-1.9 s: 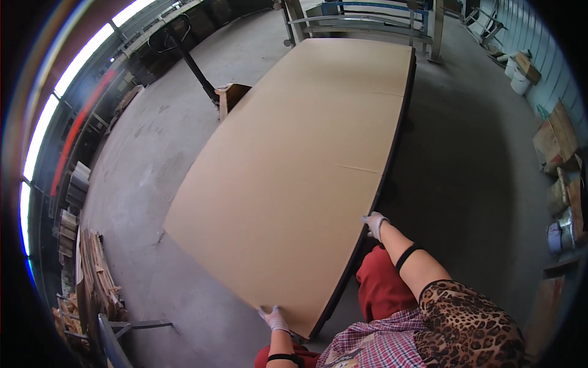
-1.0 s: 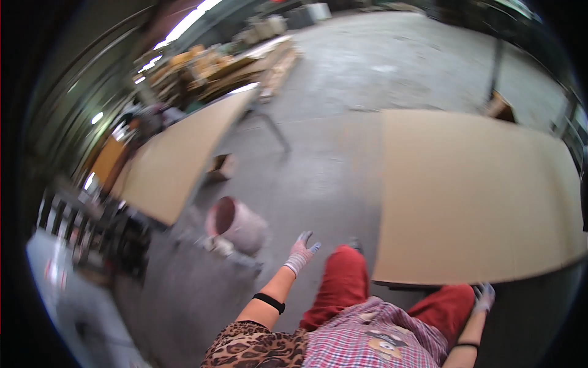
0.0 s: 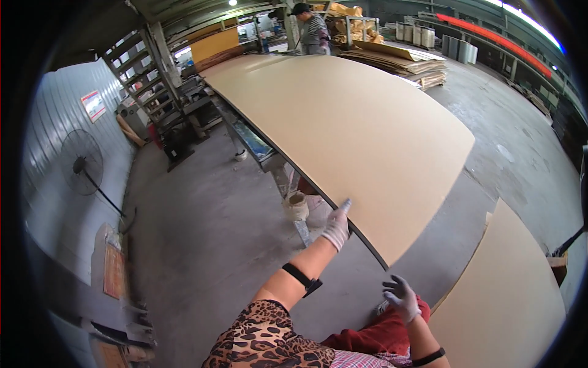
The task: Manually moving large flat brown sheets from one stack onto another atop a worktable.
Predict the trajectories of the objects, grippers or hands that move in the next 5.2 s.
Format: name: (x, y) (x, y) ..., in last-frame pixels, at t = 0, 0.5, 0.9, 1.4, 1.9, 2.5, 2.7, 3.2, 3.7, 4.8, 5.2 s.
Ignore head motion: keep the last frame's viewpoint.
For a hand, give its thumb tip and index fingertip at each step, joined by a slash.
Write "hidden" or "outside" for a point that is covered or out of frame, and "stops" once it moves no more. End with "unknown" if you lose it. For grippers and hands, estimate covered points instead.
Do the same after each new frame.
large flat brown sheet: (331, 120) (398, 137) (505, 239) (534, 339) (518, 348) (516, 347) (516, 347) (513, 314) (513, 314) (513, 314) hidden
large flat brown sheet: hidden (254, 64) (254, 64) (254, 64) (254, 64) (254, 64) (254, 64) (254, 64) (315, 103) hidden (531, 340)
left hand: (346, 199)/(345, 199) (462, 251)/(458, 256) (312, 156)/(321, 157) (430, 354)/(427, 361) (419, 276)/(414, 275) (418, 301)/(420, 297) (415, 302)/(419, 298) (430, 283)/(425, 269) (296, 172)/(312, 170) (396, 264)/(404, 276) (416, 282)/(416, 264)
right hand: (386, 292)/(390, 282) (466, 296)/(457, 274) unknown

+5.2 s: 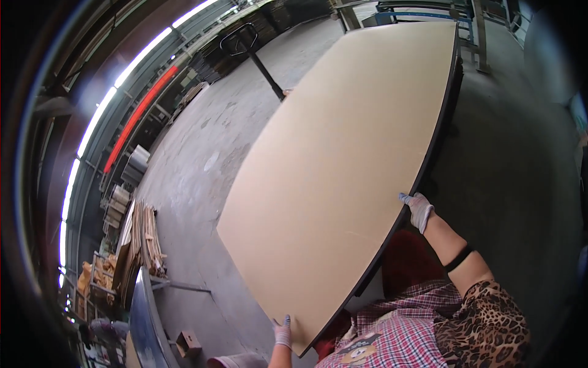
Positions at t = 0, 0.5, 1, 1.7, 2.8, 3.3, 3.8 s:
large flat brown sheet: (345, 152) (353, 159) (361, 146) (296, 199) stops
large flat brown sheet: (130, 354) (130, 354) (130, 354) (130, 354) (147, 363) (177, 326) (303, 186)
left hand: (285, 316)/(270, 315) (279, 302)/(277, 300) (313, 285)/(303, 284) (278, 321)/(268, 315) (201, 344)/(203, 337) outside (309, 345)/(322, 340)
right hand: (398, 195)/(398, 196) (414, 196)/(415, 199) (408, 214)/(410, 215) (411, 198)/(408, 201) (303, 298)/(302, 293) (332, 160)/(326, 154) (427, 117)/(421, 119)

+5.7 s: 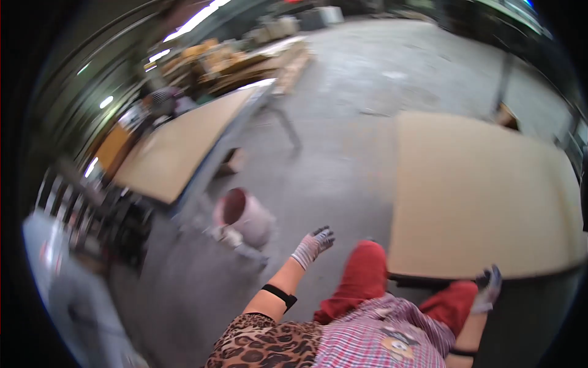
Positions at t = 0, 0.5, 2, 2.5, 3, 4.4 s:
large flat brown sheet: (179, 143) (179, 143) (307, 122) (549, 202) (522, 209) (482, 259)
left hand: (327, 232)/(326, 226) (199, 231)/(209, 230) (263, 185)/(250, 177) (262, 215)/(267, 219) (347, 239)/(342, 231) (379, 222)/(361, 205)
right hand: (494, 271)/(494, 265) (451, 259)/(446, 257) (482, 166)/(475, 159) unknown

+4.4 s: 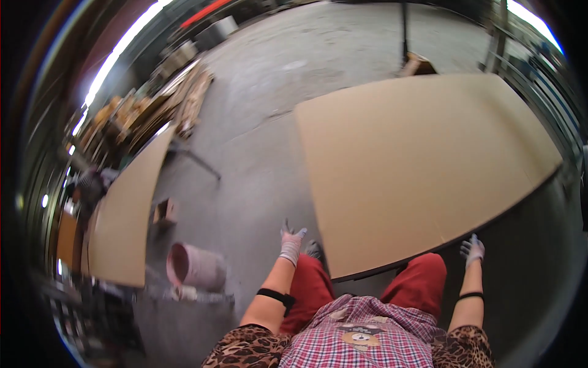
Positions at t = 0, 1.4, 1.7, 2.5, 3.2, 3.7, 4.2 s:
large flat brown sheet: (124, 216) (226, 204) (405, 183) (444, 163) (456, 158) (396, 161) (396, 161)
left hand: (307, 233)/(285, 223) (134, 289)/(141, 283) (210, 280)/(218, 275) (284, 241)/(280, 232) (326, 235)/(312, 224) (286, 253)/(273, 238) (159, 304)/(165, 302)
right hand: (476, 235)/(472, 240) (538, 110)/(526, 97) unknown

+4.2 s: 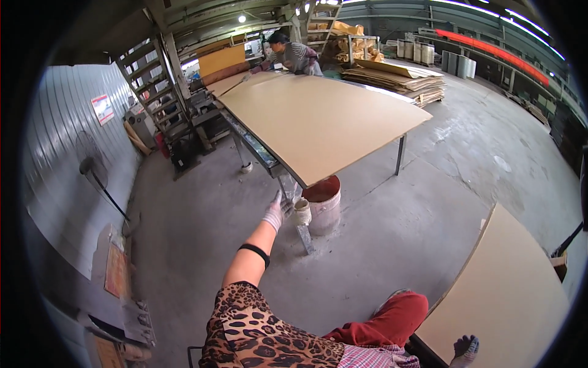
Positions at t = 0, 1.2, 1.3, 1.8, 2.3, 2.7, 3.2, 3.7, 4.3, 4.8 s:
large flat brown sheet: (312, 110) (471, 230) (503, 240) (544, 313) (523, 337) (527, 336) (526, 329) (511, 297) stops
large flat brown sheet: hidden (475, 150) (475, 150) (475, 150) (475, 150) (475, 150) (475, 150) (475, 150) (475, 150) (370, 117)
left hand: (280, 190)/(286, 195) (285, 162)/(294, 163) (288, 156)/(298, 158) (435, 338)/(431, 342) (422, 267)/(419, 258) (434, 293)/(435, 284) (421, 293)/(421, 279) (406, 276)/(406, 263) (285, 193)/(291, 199) (374, 186)/(378, 188)

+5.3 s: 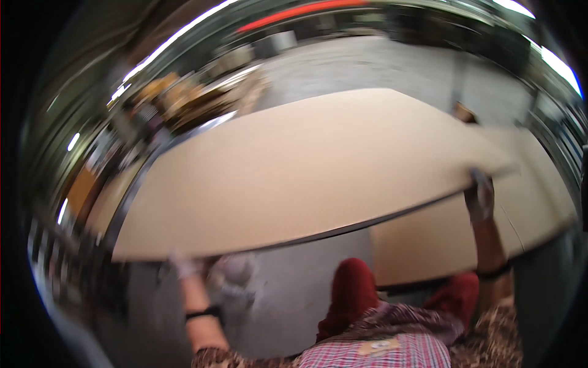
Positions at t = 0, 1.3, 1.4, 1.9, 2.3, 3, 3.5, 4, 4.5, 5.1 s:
large flat brown sheet: (299, 175) (510, 198) (512, 198) (510, 201) (483, 189) (412, 205) (412, 205) (412, 205) (412, 205) hidden
large flat brown sheet: (108, 202) (108, 202) (108, 202) (108, 202) (108, 202) (108, 202) (198, 182) (354, 171) (533, 198) (498, 201)
left hand: (192, 236)/(198, 231) (361, 234)/(359, 232) (362, 235)/(360, 233) (370, 263)/(366, 251) (367, 271)/(359, 256) (183, 262)/(194, 258) (279, 213)/(287, 212) (177, 249)/(187, 236) (372, 309)/(379, 309) (337, 239)/(334, 232)
right hand: (485, 175)/(481, 169) (487, 259)/(484, 264) (488, 259)/(486, 264) (489, 267)/(489, 272) (484, 264)/(483, 271) (451, 261)/(447, 258) (368, 268)/(365, 260) (535, 152)/(531, 146) (540, 232)/(533, 226) (493, 272)/(493, 272)

